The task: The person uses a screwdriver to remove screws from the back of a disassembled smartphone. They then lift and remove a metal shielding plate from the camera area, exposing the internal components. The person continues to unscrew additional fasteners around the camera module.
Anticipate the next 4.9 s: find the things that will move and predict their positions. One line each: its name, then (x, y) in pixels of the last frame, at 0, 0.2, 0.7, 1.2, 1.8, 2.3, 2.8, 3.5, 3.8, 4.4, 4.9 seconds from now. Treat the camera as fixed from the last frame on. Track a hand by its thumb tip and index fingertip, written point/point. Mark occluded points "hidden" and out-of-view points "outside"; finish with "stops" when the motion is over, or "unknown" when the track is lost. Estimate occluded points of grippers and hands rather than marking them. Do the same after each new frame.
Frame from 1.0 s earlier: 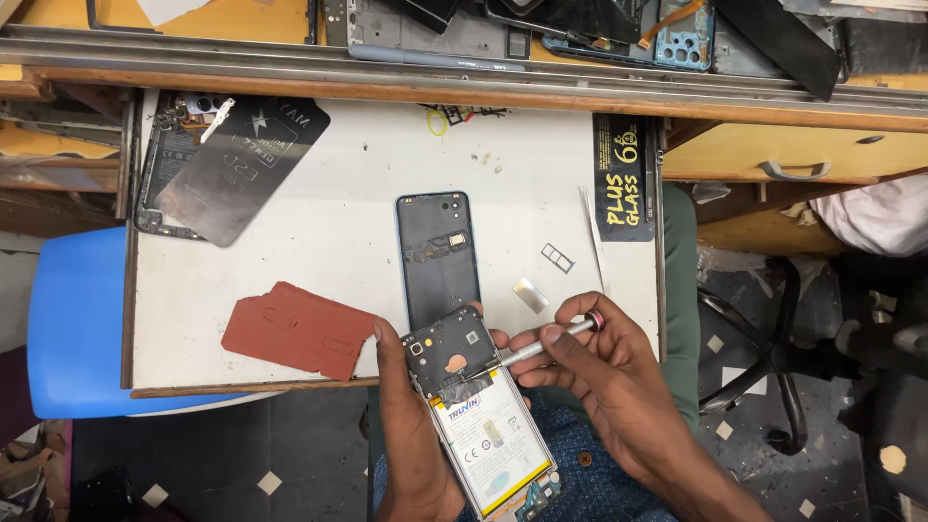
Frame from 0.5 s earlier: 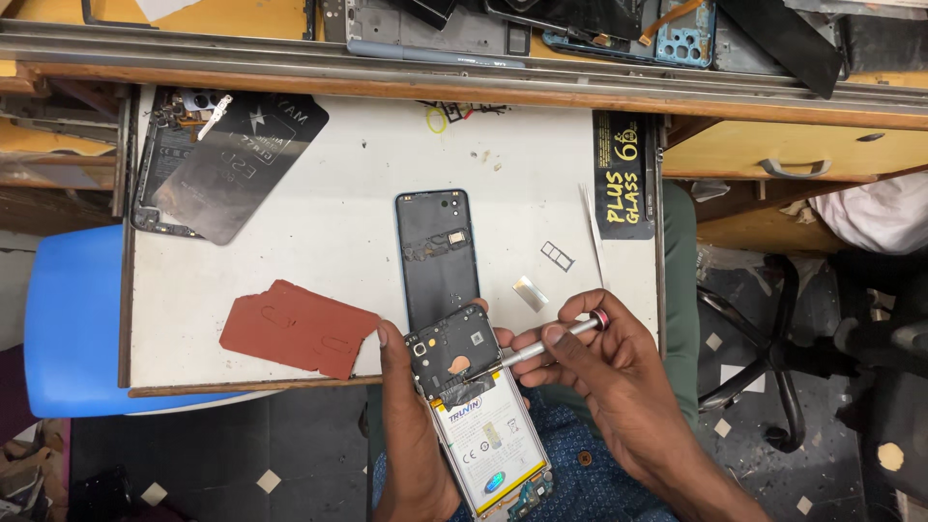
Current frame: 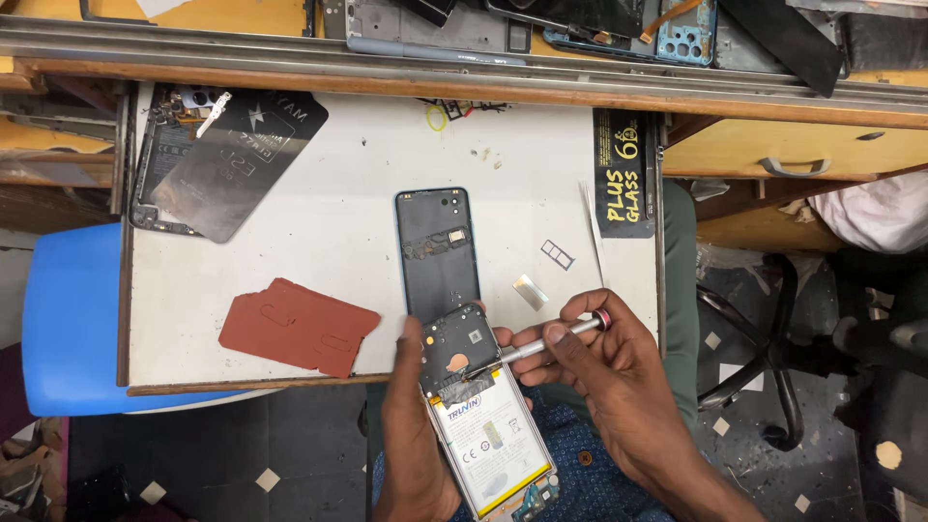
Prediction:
disassembled smartphone with exposed battery: (478, 415) (478, 415) (482, 413) (487, 408) (488, 408) (490, 407) (491, 407) stops
silver screwdriver with red cap: (539, 345) (542, 343) (545, 341) (547, 339) (548, 337) (561, 339) (562, 341) (566, 341) (569, 339) stops
left hand: (400, 328)/(486, 317) (445, 339)/(490, 330) (457, 375)/(480, 334) (463, 376)/(468, 324) (467, 374)/(469, 331) (476, 376)/(471, 324) (479, 377)/(474, 325) (486, 371)/(482, 324) (488, 371)/(485, 321) (490, 369)/(486, 330) (472, 354)/(486, 325)
right hand: (556, 329)/(555, 319) (560, 328)/(561, 315) (563, 325)/(565, 314) (563, 325)/(566, 315) (564, 322)/(567, 312) (577, 326)/(589, 313) (574, 326)/(585, 313) (578, 325)/(589, 312) (584, 321)/(596, 308) stops

